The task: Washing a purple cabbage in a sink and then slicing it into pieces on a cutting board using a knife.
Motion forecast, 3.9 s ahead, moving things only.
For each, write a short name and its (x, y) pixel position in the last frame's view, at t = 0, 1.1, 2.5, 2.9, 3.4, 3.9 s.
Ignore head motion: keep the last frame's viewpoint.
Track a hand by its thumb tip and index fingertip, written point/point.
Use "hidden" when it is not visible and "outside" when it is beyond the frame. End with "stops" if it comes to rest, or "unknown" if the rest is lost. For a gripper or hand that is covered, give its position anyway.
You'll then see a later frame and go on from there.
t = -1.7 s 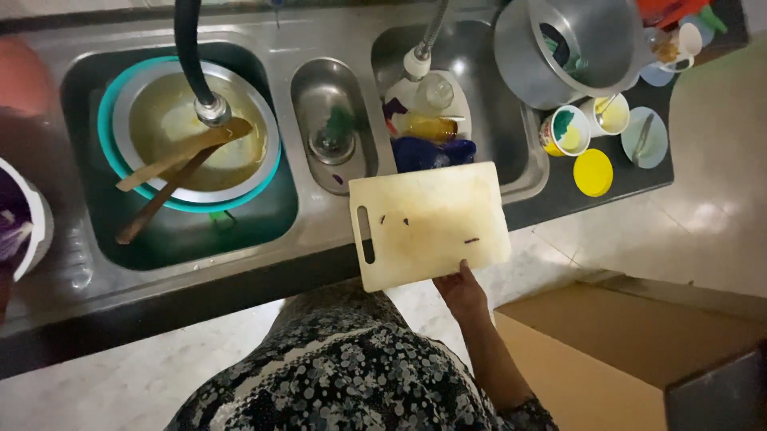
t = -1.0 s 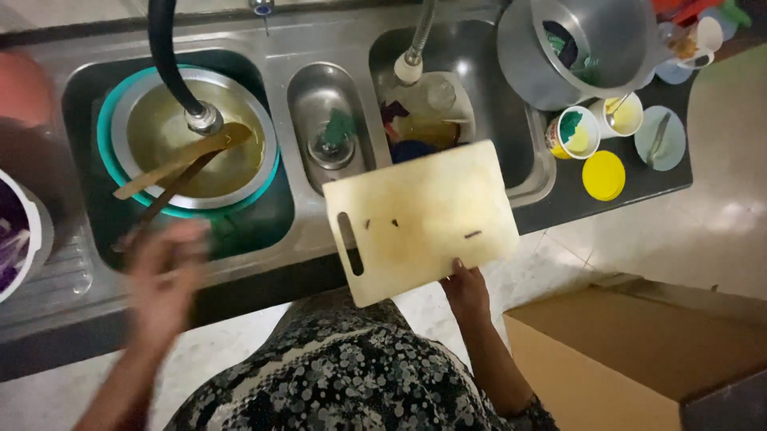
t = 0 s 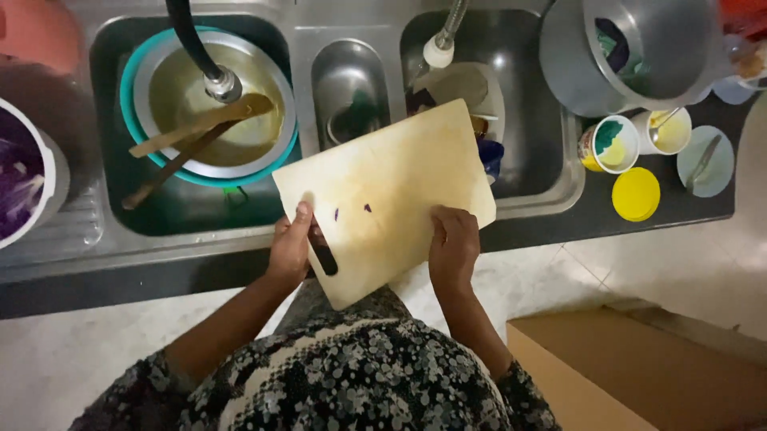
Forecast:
white plastic cutting board: (383, 201) (414, 203) (371, 201) (374, 199) (425, 184) (331, 260)
small purple cabbage scraps: (436, 214) (416, 202) hidden hidden hidden hidden
left hand: (305, 203)/(318, 224) (337, 196)/(345, 216) (280, 213)/(273, 227) (275, 222)/(293, 236) (326, 198)/(345, 216) (238, 297)/(259, 294)
right hand: (436, 216)/(431, 215) (366, 215)/(361, 209) (755, 39)/(752, 49) (545, 140)/(579, 102) (521, 185)/(487, 194) (439, 262)/(428, 267)

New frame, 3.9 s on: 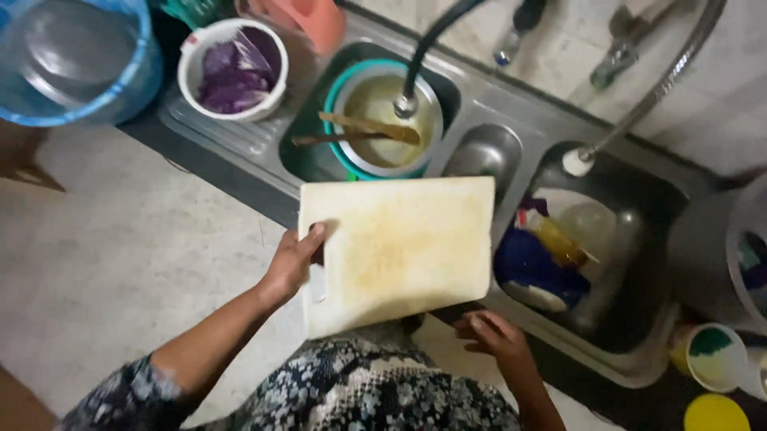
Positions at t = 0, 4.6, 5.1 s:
small steel pot: (66, 50) outside outside
right hand: (475, 315)/(462, 317) outside outside

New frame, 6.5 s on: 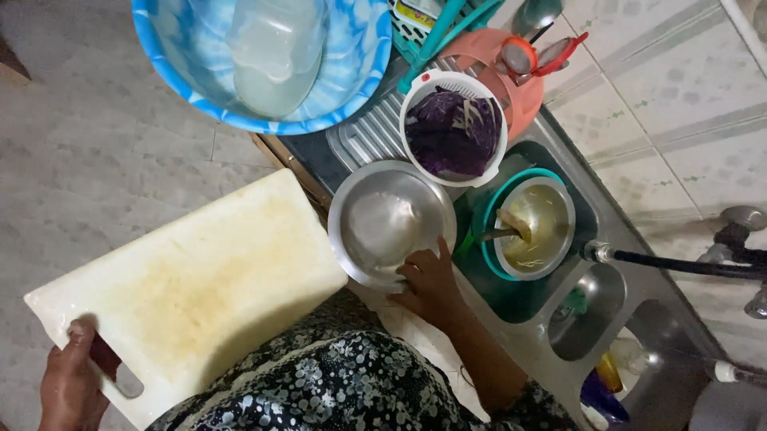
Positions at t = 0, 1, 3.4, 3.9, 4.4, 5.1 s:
white plastic cutting board: (192, 293) (205, 293) outside outside outside outside
white colander of purple cabbage: (453, 128) (482, 125) hidden hidden outside outside
purple cabbage wedge: (472, 117) (496, 114) hidden hidden outside outside
left hand: (80, 320)/(94, 315) (102, 310)/(115, 301) outside outside outside outside
right hand: (392, 298)/(400, 274) (486, 187)/(492, 182) unknown

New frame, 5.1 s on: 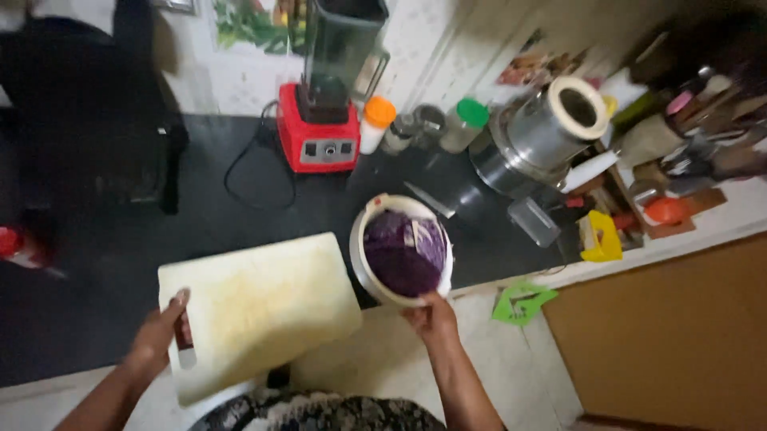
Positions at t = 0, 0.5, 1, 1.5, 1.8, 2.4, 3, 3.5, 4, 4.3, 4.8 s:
white plastic cutting board: (258, 314) (282, 258) (288, 260) (290, 253) stops
white colander of purple cabbage: (403, 250) (406, 199) (413, 203) stops
purple cabbage wedge: (410, 233) (410, 183) (412, 182) (406, 183) (408, 186) (420, 183) (401, 173) (302, 228) (292, 250) (295, 254) (295, 258)
kitchen knife: (439, 206) (439, 206) (439, 206) (439, 206) (445, 206) (457, 208) (488, 170) (415, 199) (314, 239) (312, 244) (312, 249)
left hand: (185, 290)/(185, 316) (228, 236)/(224, 270) (234, 249)/(230, 242) (300, 212)/(283, 200) (381, 188)/(384, 171) (428, 172)/(438, 163) (410, 188)/(403, 151) (319, 241)/(296, 216) (290, 268)/(278, 236) (281, 248)/(275, 230) (281, 259)/(273, 247)
right hand: (421, 302)/(419, 289) (427, 228)/(424, 224) (471, 212)/(466, 211) (426, 180)/(434, 151) (428, 183)/(435, 152) (465, 219)/(464, 205) (494, 200)/(492, 200) (424, 230)/(422, 240) (329, 266)/(333, 270) (324, 266)/(329, 269) (331, 273)/(335, 274)

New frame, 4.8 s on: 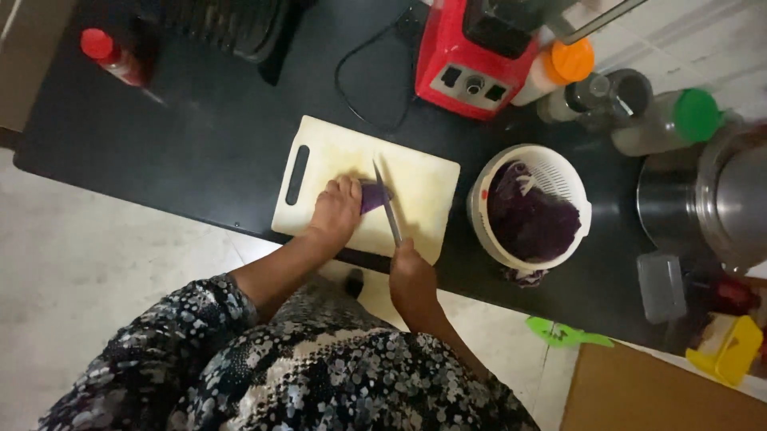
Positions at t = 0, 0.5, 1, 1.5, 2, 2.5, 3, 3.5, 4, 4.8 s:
purple cabbage wedge: (368, 196) (369, 191) (370, 188) (368, 181) stops
kitchen knife: (388, 210) (387, 201) (383, 206) (386, 218) (409, 249) (381, 196) (376, 187) (370, 179) (370, 189) (373, 201)
right hand: (395, 252)/(399, 254) (398, 243)/(402, 225) (393, 263)/(398, 230) (406, 276)/(410, 250) (429, 290)/(435, 292) (398, 241)/(402, 220) (392, 229)/(392, 222) (386, 221)/(387, 211) (391, 217)/(385, 212) (384, 226)/(385, 222)

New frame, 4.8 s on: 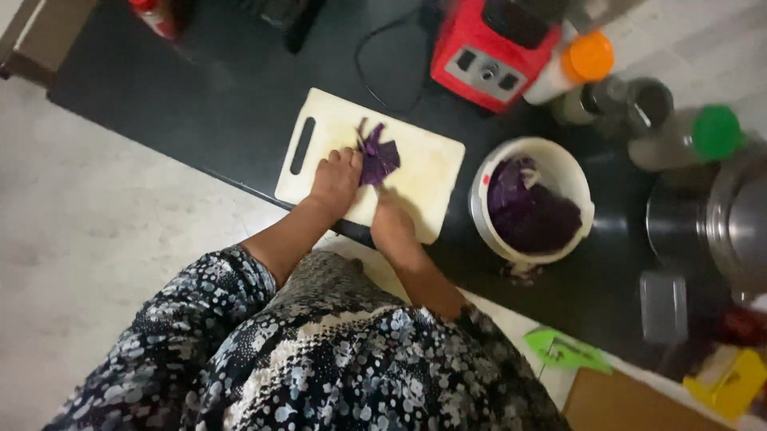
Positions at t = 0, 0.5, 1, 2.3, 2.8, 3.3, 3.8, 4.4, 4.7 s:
kitchen knife: (373, 174) (375, 183) (385, 214) (365, 176) (363, 176) (360, 172) (355, 165) (363, 178) (369, 203)
right hand: (380, 199)/(383, 198) (384, 206)/(387, 204) (405, 268)/(409, 257) (383, 209)/(382, 212) (376, 212)/(380, 210) (370, 207)/(373, 206) (370, 209)/(376, 197) (372, 223)/(375, 207) (382, 247)/(383, 225)

